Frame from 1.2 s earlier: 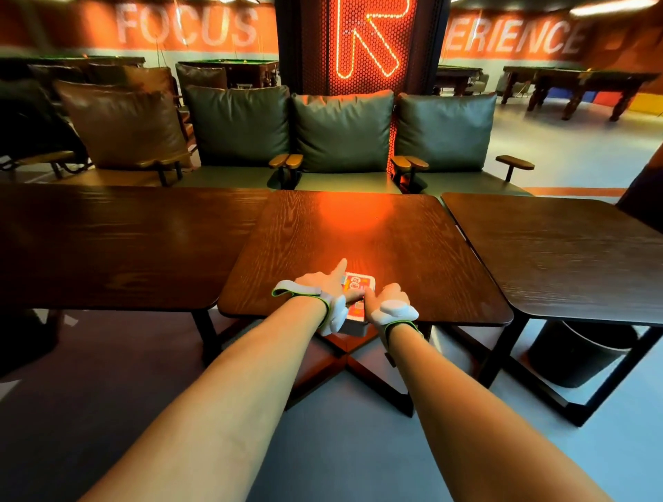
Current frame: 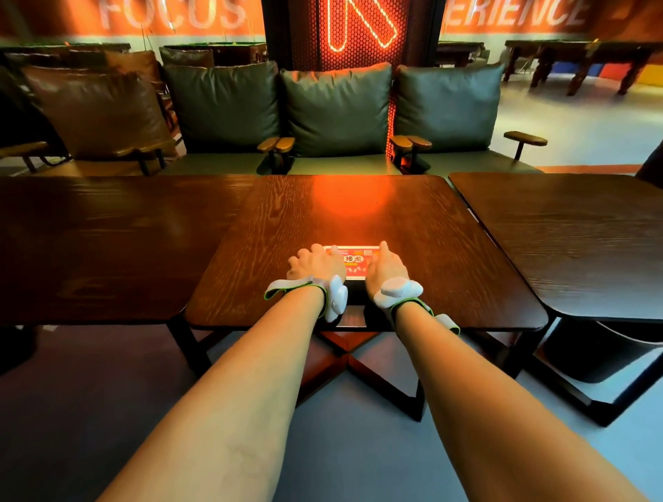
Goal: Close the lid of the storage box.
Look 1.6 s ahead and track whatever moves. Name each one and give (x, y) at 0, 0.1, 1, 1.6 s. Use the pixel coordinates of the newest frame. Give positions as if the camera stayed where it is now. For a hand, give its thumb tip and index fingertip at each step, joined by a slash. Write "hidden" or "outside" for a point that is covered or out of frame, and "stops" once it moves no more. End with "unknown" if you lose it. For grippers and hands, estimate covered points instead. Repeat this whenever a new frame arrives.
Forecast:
small box with red printed lid: (352, 265) (351, 255) (349, 184) (347, 184)
left hand: (330, 247)/(314, 257) (329, 238)/(315, 247) (333, 174)/(327, 183) (333, 178)/(325, 185)
right hand: (373, 260)/(382, 247) (372, 248)/(384, 230) (363, 179)/(366, 175) (362, 176)/(369, 171)

